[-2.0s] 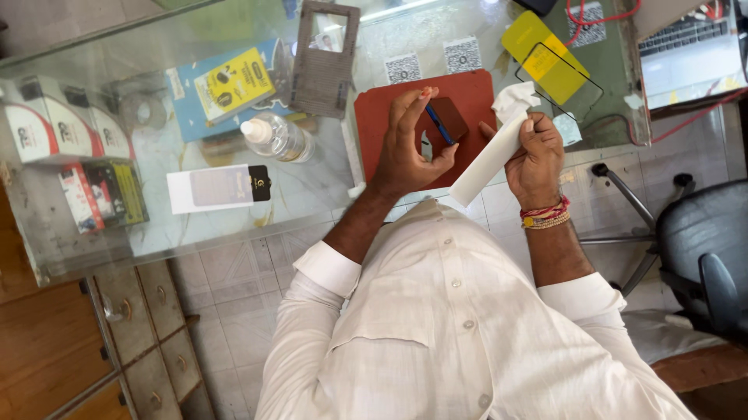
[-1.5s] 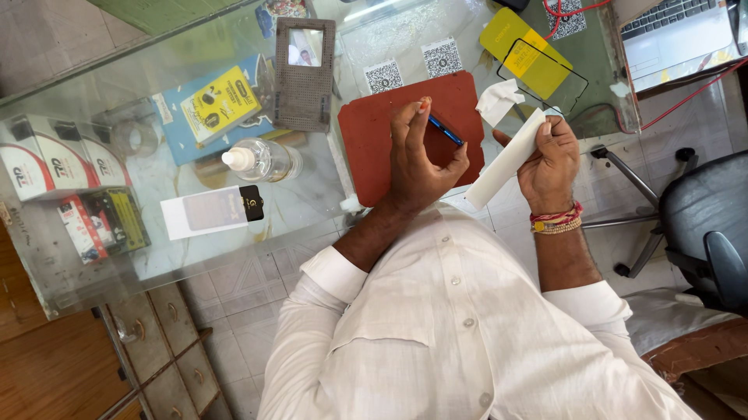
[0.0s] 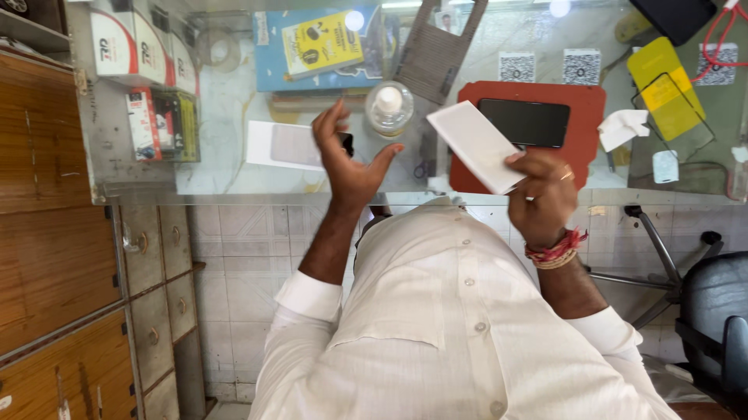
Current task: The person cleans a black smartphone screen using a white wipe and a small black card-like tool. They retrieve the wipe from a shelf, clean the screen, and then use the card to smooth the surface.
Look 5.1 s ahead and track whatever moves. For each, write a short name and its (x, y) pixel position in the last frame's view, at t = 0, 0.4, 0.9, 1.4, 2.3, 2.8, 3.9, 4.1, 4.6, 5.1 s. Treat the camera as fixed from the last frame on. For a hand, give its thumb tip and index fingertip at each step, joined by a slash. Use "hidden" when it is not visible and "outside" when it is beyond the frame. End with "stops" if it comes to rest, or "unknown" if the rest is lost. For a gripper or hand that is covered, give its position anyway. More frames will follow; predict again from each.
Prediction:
black AG Matte screen protector: hidden hidden hidden (532, 142) (548, 131) (536, 108) (539, 108) (543, 108) (550, 109) (539, 117)
white paper sleeve: (476, 147) (440, 154) (416, 177) (458, 157) (395, 149) (395, 149) (395, 149) (395, 149) (395, 149) (431, 183)
clear spray bottle: (389, 108) (367, 87) (327, 60) stops
left hand: (400, 148)/(344, 108) (384, 110)/(353, 60) (353, 135)/(364, 140) (417, 149)/(414, 155) (446, 154)/(436, 130) (477, 152)/(482, 94) (475, 154)/(482, 94) (479, 150)/(486, 95) (476, 148)/(482, 96) (407, 156)/(407, 148)
right hand: (524, 172)/(526, 185) (467, 193)/(467, 206) (452, 202)/(457, 215) (514, 169)/(510, 160) (579, 150)/(576, 145) (561, 130)/(565, 126) (553, 152)/(568, 137) (554, 149)/(568, 136) (557, 147)/(568, 138) (549, 136)/(575, 133)

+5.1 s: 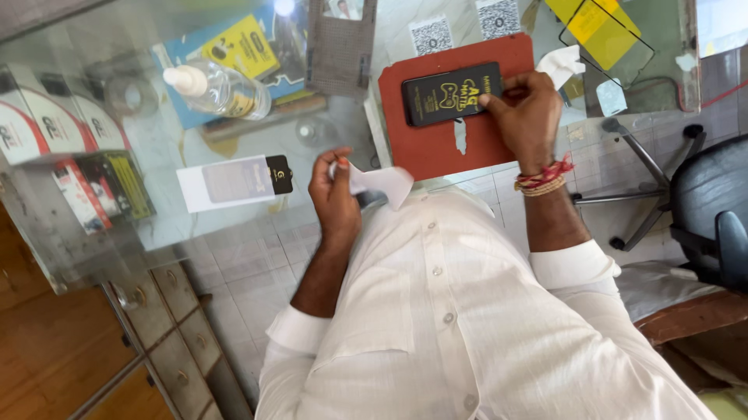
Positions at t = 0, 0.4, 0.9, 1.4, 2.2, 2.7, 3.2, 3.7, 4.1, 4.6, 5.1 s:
black AG Matte screen protector: (458, 93) (480, 92) (371, 148) (356, 157) (324, 175) (317, 169) stops
white paper sleeve: (379, 183) (352, 184) (345, 156) (317, 189) (300, 205) (295, 203) (284, 191) stops
black and gold Super X screen protector: (250, 180) (250, 180) (250, 180) (268, 177) (247, 170) (250, 178) (438, 142) (458, 100) stops
white paper sleeve: (226, 183) (226, 183) (226, 183) (221, 187) (233, 179) (239, 192) (326, 199) (378, 172) stops
left hand: (344, 164)/(343, 154) (327, 202)/(317, 179) (335, 181)/(325, 165) (273, 207)/(249, 178) (248, 202)/(204, 170) (238, 185)/(216, 171) (323, 177)/(317, 172) (410, 137)/(393, 82) (407, 134)/(400, 81) (409, 139)/(401, 81) (399, 113)/(402, 81)
right hand: (484, 99)/(509, 89) (516, 86)/(528, 81) (387, 119)/(390, 106) (374, 134)/(381, 123) (339, 192)/(338, 168) (325, 192)/(327, 171) (481, 130)/(480, 125) (503, 84)/(506, 84) (492, 91)/(504, 82) (495, 115)/(505, 102) (491, 114)/(502, 102)

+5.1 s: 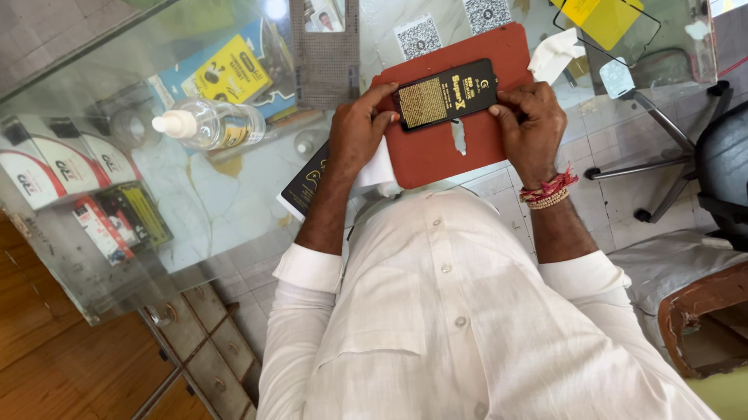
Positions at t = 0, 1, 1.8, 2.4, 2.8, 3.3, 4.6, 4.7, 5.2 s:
black AG Matte screen protector: (306, 184) (306, 184) (306, 184) (306, 184) (306, 184) (306, 184) (314, 182) (298, 187) (322, 220)
white paper sleeve: (289, 208) (289, 208) (289, 208) (289, 208) (289, 208) (289, 208) (342, 175) (325, 182) (348, 189)
black and gold Super X screen protector: (448, 94) (483, 86) (405, 146) (369, 181) (344, 200) (297, 226) hidden hidden hidden
white paper sleeve: (376, 169) (362, 229) (339, 227) (296, 262) (268, 282) (241, 294) (364, 252) (341, 259) (222, 375)
crumpled white wipe: (555, 55) (617, 104) hidden hidden hidden hidden hidden hidden hidden
left hand: (394, 116)/(393, 83) (388, 202)/(370, 177) (335, 209)/(333, 195) (314, 226)/(311, 224) (296, 235)/(298, 232) (284, 229)/(288, 227) (319, 195)/(294, 183) (297, 196)/(286, 193) (329, 224)/(326, 220)
right hand: (490, 107)/(500, 94) (515, 84)/(533, 77) (441, 139)/(450, 119) (403, 174)/(414, 157) (365, 190)/(367, 167) (312, 241)/(302, 212) (441, 163)/(445, 150) (416, 158)/(419, 145) (330, 217)/(321, 196)

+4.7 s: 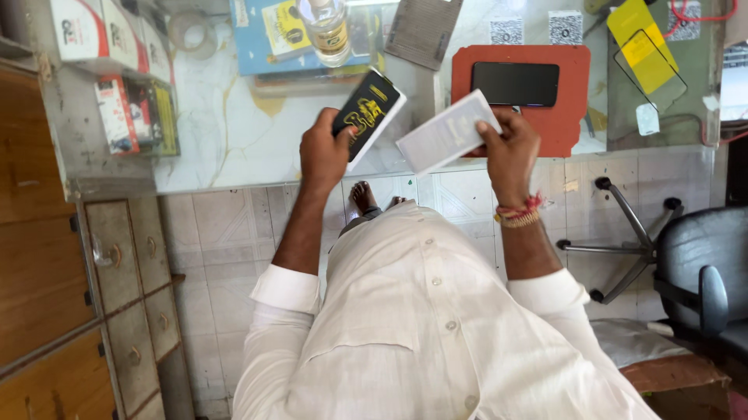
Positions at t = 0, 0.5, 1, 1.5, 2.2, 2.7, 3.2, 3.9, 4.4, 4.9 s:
black AG Matte screen protector: (365, 113) (383, 145) (412, 156) (488, 89) (418, 121) (417, 150) hidden hidden hidden hidden
white paper sleeve: (381, 126) (408, 132) (379, 160) (396, 167) (394, 178) (395, 196) (390, 202) (475, 176) (448, 173) (353, 159)
white paper sleeve: (448, 133) (382, 130) (382, 130) (382, 130) (382, 130) (382, 130) (382, 130) (414, 128) (354, 187) (182, 352)
left hand: (355, 128)/(344, 121) (377, 162)/(374, 157) (376, 144)/(373, 147) (387, 162)/(383, 161) (383, 169)/(383, 165) (383, 182)/(383, 174) (383, 178)/(382, 173) (416, 131)/(378, 101) (365, 154)/(360, 148) (256, 261)/(248, 256)
right hand: (480, 122)/(484, 114) (391, 145)/(389, 124) (420, 154)/(421, 144) (496, 94)/(503, 71) (418, 139)/(445, 82) (418, 161)/(445, 123) (407, 192)/(413, 181) (510, 159)/(518, 146) (480, 154)/(485, 139) (374, 136)/(378, 138)

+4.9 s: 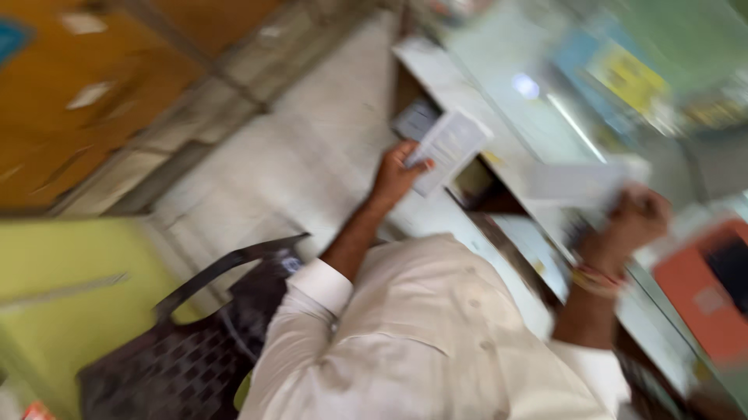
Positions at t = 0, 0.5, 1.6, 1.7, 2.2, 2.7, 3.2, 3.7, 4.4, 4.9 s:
white paper sleeve: (579, 184) (551, 116) hidden hidden hidden hidden hidden hidden hidden hidden
white paper sleeve: (448, 152) (249, 151) outside outside outside outside outside outside outside outside
left hand: (432, 162)/(429, 153) (282, 163)/(285, 159) (162, 2)/outside outside outside outside outside outside outside outside
right hand: (629, 189)/(633, 192) (564, 123)/(564, 123) outside outside outside outside outside outside outside outside

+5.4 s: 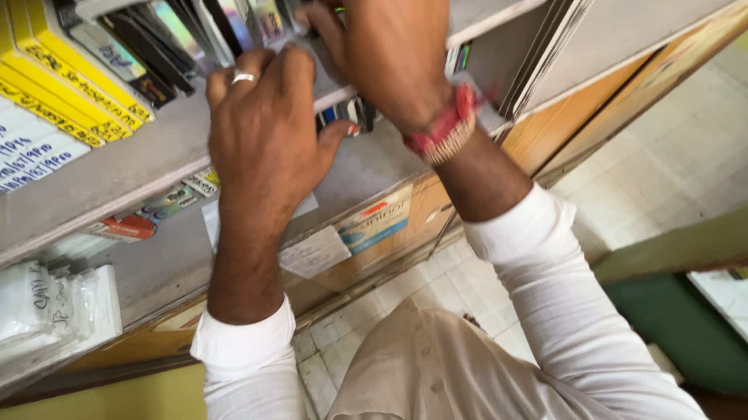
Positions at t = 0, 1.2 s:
left hand: (355, 129)/(304, 67) (411, 40)/(364, 44)
right hand: (316, 13)/(327, 10) (677, 136)/(695, 124)

